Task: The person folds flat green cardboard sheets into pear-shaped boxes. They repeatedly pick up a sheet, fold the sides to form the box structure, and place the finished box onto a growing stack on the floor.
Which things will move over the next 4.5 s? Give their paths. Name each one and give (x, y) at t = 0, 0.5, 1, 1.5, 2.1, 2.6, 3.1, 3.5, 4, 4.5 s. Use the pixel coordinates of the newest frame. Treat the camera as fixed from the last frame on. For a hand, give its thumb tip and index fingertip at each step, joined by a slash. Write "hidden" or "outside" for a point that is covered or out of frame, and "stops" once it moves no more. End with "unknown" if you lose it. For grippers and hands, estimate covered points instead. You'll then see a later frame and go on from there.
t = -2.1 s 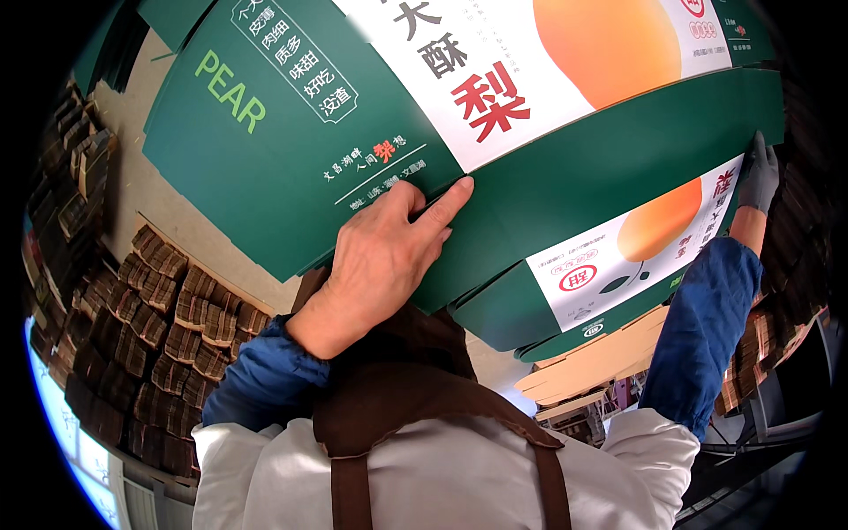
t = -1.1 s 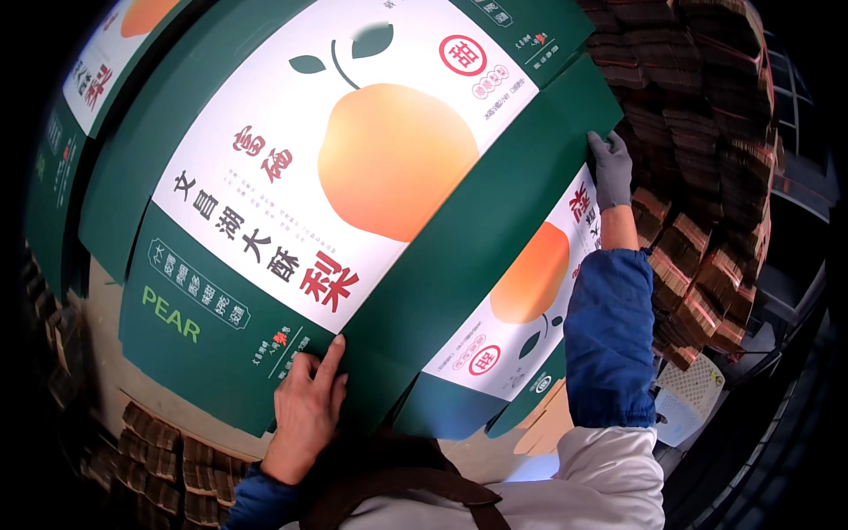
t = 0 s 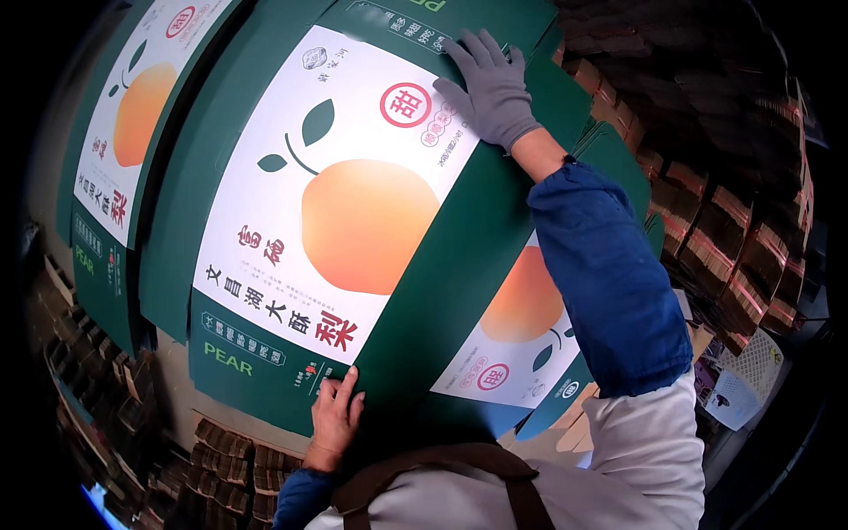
green cardboard sheet with PEAR side flaps: (136, 117) (136, 117) (136, 117) (156, 107) (150, 202) (354, 277) (322, 180) (344, 198) stops
green pear-printed cardboard sheet with rounded flaps: (572, 427) (572, 427) (572, 427) (572, 427) (572, 427) (572, 427) (572, 427) (646, 439) (634, 398) (633, 402)
left hand: (362, 397)/(354, 369) (368, 389)/(362, 361) (370, 376)/(363, 349) (149, 274)/(121, 252) (204, 368)/(190, 345) (333, 437)/(333, 422) (328, 369)/(326, 348) (314, 352)/(306, 327) (385, 355)/(390, 316) (397, 352)/(399, 312)
right hand: (435, 87)/(446, 43) (390, 175)/(392, 124) (333, 291)/(334, 248) (336, 309)/(339, 269) (251, 240)/(278, 217) (439, 283)/(443, 268) (416, 236)/(437, 215) (579, 406)/(580, 403) (593, 425)/(591, 430) (582, 421)/(579, 425)

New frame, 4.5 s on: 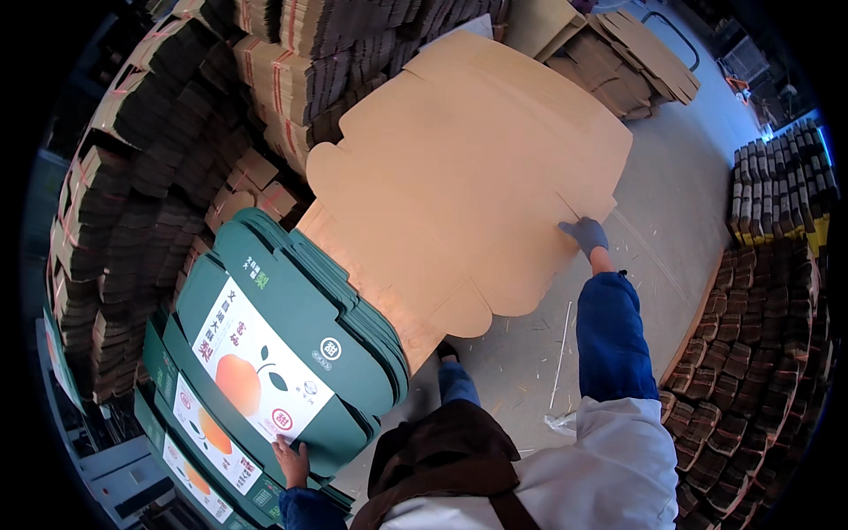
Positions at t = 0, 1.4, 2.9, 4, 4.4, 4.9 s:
green pear-printed cardboard sheet with rounded flaps: (470, 179) (172, 428) (237, 404) (238, 381) stops
left hand: (304, 447)/(277, 436) (191, 487)/(206, 463) (286, 484)/(280, 484) (289, 473)/(271, 468) stops
right hand: (558, 226)/(577, 222) (263, 467)/(248, 457) (169, 323)/(174, 315) (174, 315)/(180, 306) (175, 311)/(181, 303) (177, 324)/(179, 311)

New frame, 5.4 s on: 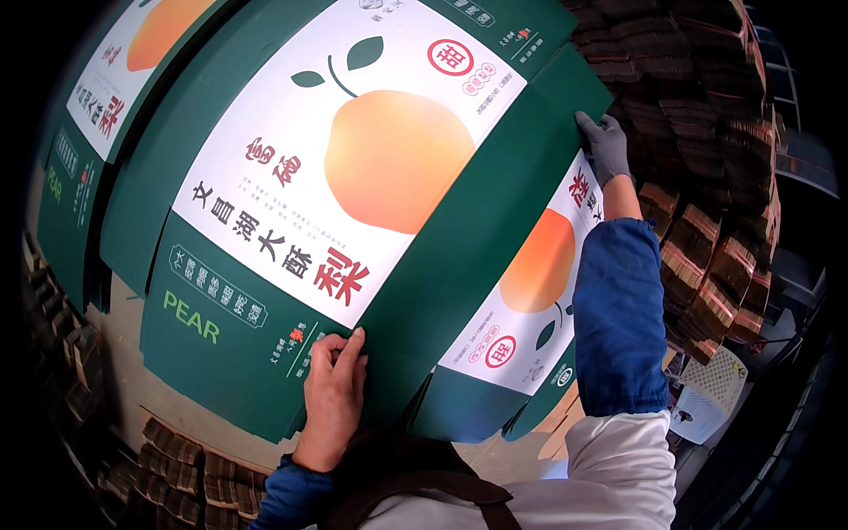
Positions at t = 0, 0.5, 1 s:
green pear-printed cardboard sheet with rounded flaps: (534, 262) (532, 262) (512, 279)
right hand: (579, 112)/(585, 116) (563, 110)/(591, 104) (438, 103)/(449, 57)

